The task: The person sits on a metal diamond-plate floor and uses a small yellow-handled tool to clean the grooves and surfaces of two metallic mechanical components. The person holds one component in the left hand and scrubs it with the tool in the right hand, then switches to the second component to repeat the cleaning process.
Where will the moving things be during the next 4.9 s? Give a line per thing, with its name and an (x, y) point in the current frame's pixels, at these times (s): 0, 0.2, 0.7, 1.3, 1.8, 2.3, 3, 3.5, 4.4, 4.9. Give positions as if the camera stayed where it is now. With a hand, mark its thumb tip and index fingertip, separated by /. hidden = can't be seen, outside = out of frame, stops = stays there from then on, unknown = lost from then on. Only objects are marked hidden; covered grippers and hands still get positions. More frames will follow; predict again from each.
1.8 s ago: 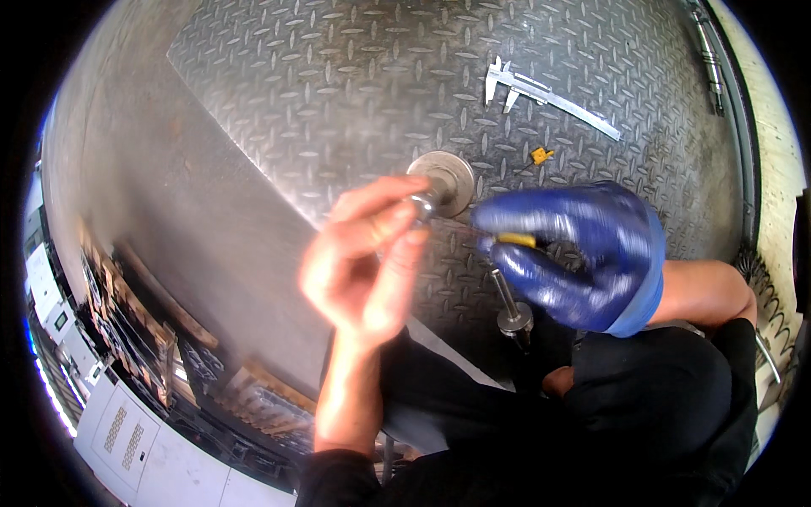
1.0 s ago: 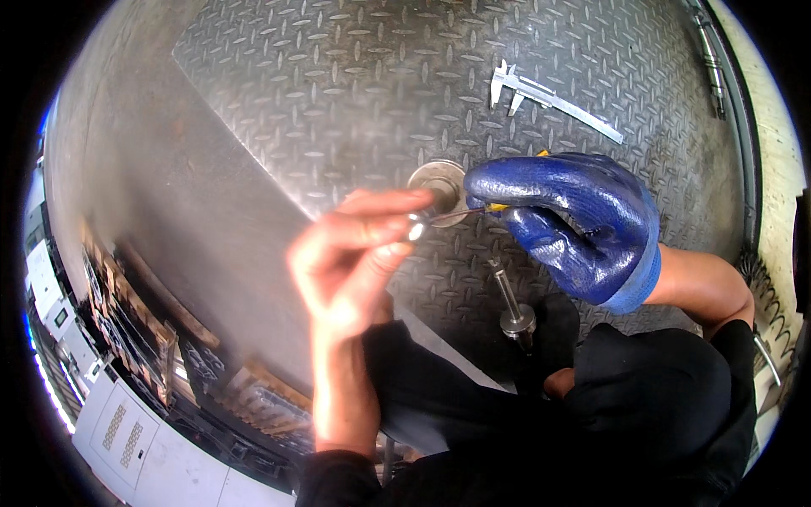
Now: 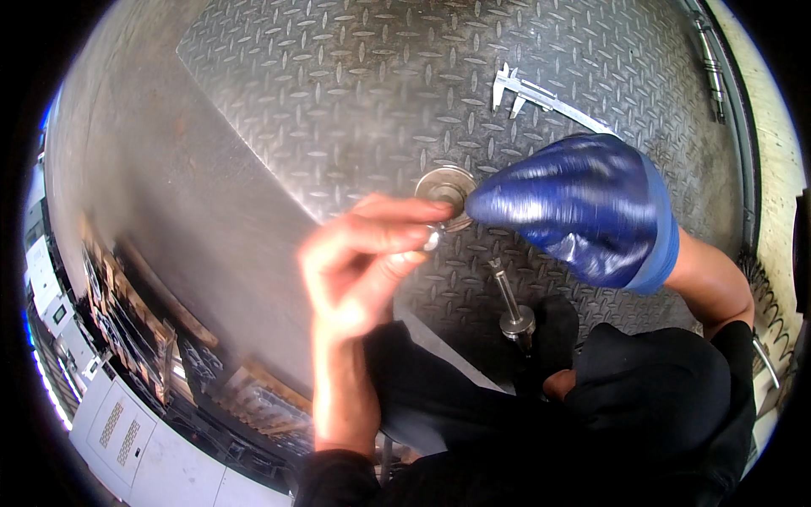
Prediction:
steel boring bar with round flanged holder: (442, 208) (444, 211) (440, 211) (440, 207) (437, 207) (440, 204) (444, 213) (447, 212) (448, 202) (458, 212)
yellow flag-handled key: (507, 222) (508, 226) (498, 221) (506, 227) (501, 214) (505, 242) (511, 236) (516, 232) (489, 181) (475, 157)
left hand: (424, 256)/(418, 240) (429, 259)/(424, 246) (421, 257)/(412, 247) (419, 254)/(410, 242) (415, 252)/(405, 239) (420, 250)/(410, 236) (428, 258)/(424, 247) (429, 259)/(425, 247) (429, 237)/(425, 223) (445, 232)/(448, 210)
right hand: (534, 259)/(502, 209) (542, 270)/(503, 199) (530, 254)/(485, 199) (520, 258)/(478, 206) (504, 238)/(477, 186) (509, 265)/(481, 210) (526, 257)/(497, 215) (528, 251)/(490, 204) (510, 211)/(474, 173) (460, 223)/(445, 178)

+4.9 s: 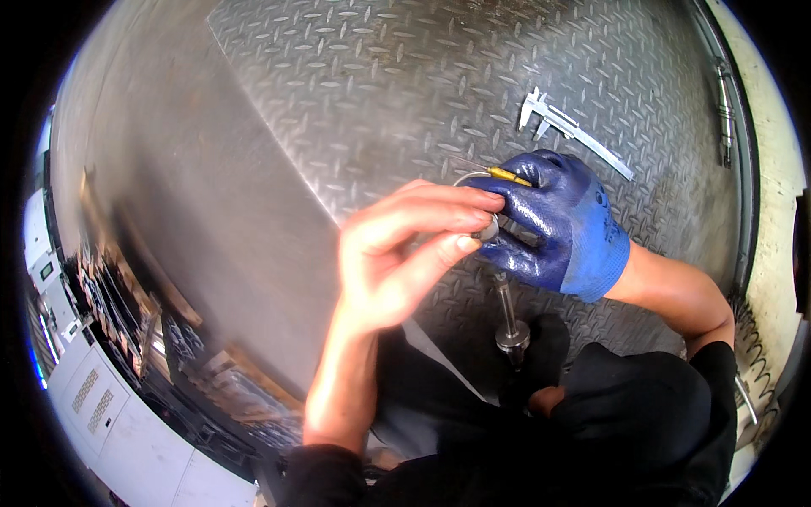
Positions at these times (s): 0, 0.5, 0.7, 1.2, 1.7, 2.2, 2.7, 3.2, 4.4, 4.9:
yellow flag-handled key: (506, 175) (508, 171) (509, 170) (496, 175) (491, 175) (490, 176) (489, 176) (491, 178) (489, 182) (488, 184)
left hand: (472, 243)/(480, 221) (476, 239)/(472, 209) (477, 237)/(475, 211) (470, 228)/(468, 204) (464, 221)/(466, 196) (459, 221)/(462, 196) (457, 222)/(456, 200) (458, 221)/(452, 206) (456, 226)/(450, 207) (453, 227)/(448, 214)
right hand: (482, 235)/(475, 191) (488, 236)/(473, 191) (487, 233)/(477, 190) (479, 236)/(479, 200) (474, 231)/(483, 210) stops

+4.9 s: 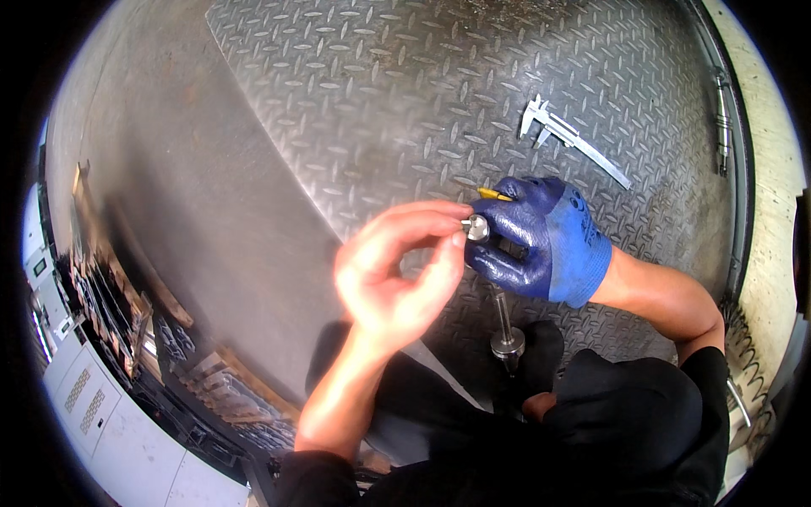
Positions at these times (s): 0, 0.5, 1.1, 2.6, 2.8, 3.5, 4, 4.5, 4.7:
yellow flag-handled key: (492, 194) (490, 196) (487, 197) (547, 175) stops
small orange-yellow flag-handled key: hidden hidden hidden (544, 237) (538, 239) (504, 256) (525, 243) (537, 242) (539, 242)
left hand: (456, 236)/(451, 224) (455, 238)/(448, 226) (470, 254)/(471, 214) (445, 253)/(433, 208) (445, 248)/(432, 204) (447, 238)/(434, 202) (452, 227)/(436, 193) (445, 233)/(428, 198) (444, 234)/(426, 199)
right hand: (476, 250)/(481, 224) (476, 252)/(483, 227) (476, 259)/(477, 229) (547, 238)/(546, 217) (541, 240)/(545, 221) (516, 266)/(511, 248) (512, 250)/(506, 231) (555, 228)/(551, 216) (546, 246)/(543, 233)

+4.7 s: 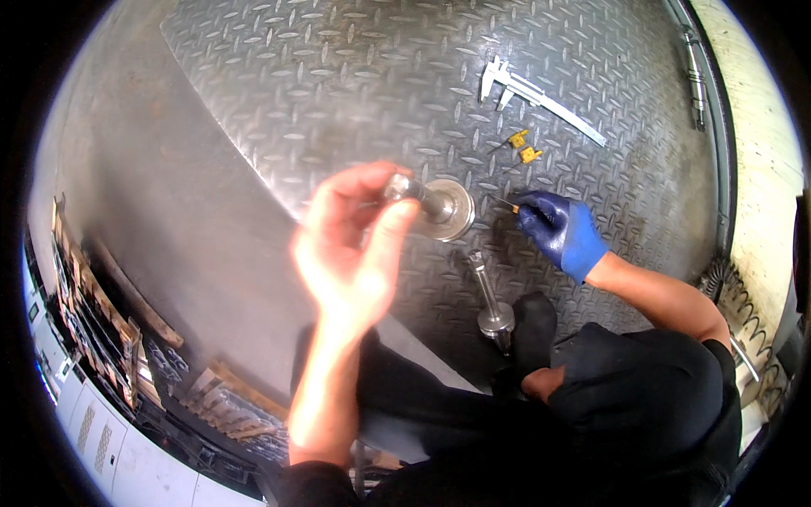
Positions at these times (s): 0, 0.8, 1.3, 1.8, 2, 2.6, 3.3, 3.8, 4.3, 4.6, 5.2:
yellow flag-handled key: (528, 155) (522, 186) (524, 179) (526, 184) (532, 169) (474, 194) (473, 190) (470, 196) (448, 205) (475, 205) (459, 194)
right hand: (523, 213)/(519, 200) (537, 172)/(534, 149) (522, 187)/(540, 180) (526, 188)/(532, 180) (530, 189)/(530, 174) (486, 213)/(471, 177) (484, 212)/(469, 176) (481, 216)/(466, 181) (481, 236)/(451, 199) (481, 227)/(448, 184) (494, 215)/(462, 178)

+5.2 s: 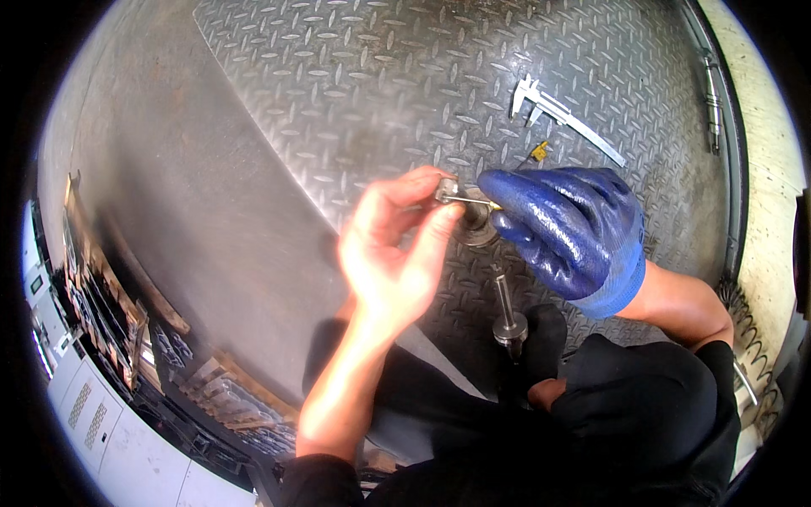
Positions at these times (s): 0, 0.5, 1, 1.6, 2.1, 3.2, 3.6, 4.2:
steel boring bar with round flanged holder: (466, 208) (462, 206) (468, 209) (484, 219) (481, 221) (455, 203) (451, 188) (456, 193)
yellow flag-handled key: (493, 205) (507, 217) (507, 202) (515, 224) (521, 241) (526, 227) (509, 230) (526, 220)
left hand: (452, 209)/(432, 187) (451, 207)/(431, 184) (452, 210)/(433, 183) (471, 224)/(450, 199) (477, 228)/(451, 213) (454, 224)/(429, 200) (445, 208)/(422, 183) (445, 212)/(434, 193)
right hand: (522, 227)/(496, 190) (509, 252)/(483, 200) (518, 237)/(483, 192) (536, 282)/(504, 192) (531, 247)/(509, 241) (531, 279)/(496, 215) (523, 266)/(491, 217) (551, 243)/(514, 205)

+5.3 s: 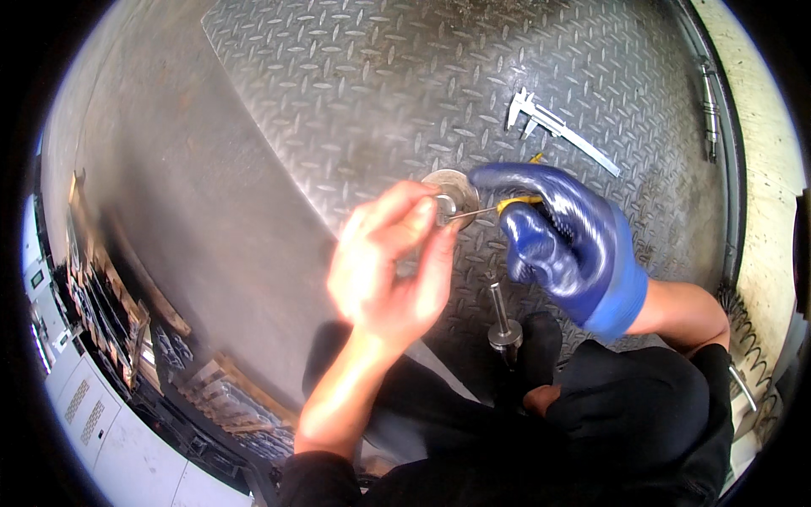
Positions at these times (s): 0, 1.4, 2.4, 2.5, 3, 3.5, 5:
steel boring bar with round flanged holder: (447, 203) (443, 205) (442, 208) (443, 207) (449, 209) (455, 219) (459, 220)
yellow flag-handled key: (512, 203) (505, 228) (502, 228) (490, 229) (507, 236) (512, 260) (497, 248)
left hand: (448, 220)/(428, 209) (444, 222)/(423, 217) (440, 223)/(422, 217) (441, 224)/(425, 220) (442, 225)/(427, 222) (453, 232)/(440, 230) (455, 234)/(446, 235)
right hand: (520, 240)/(493, 192) (496, 252)/(477, 184) (503, 272)/(480, 222) (508, 268)/(484, 234) (502, 262)/(477, 186) (530, 285)/(490, 247) (504, 228)/(499, 269)

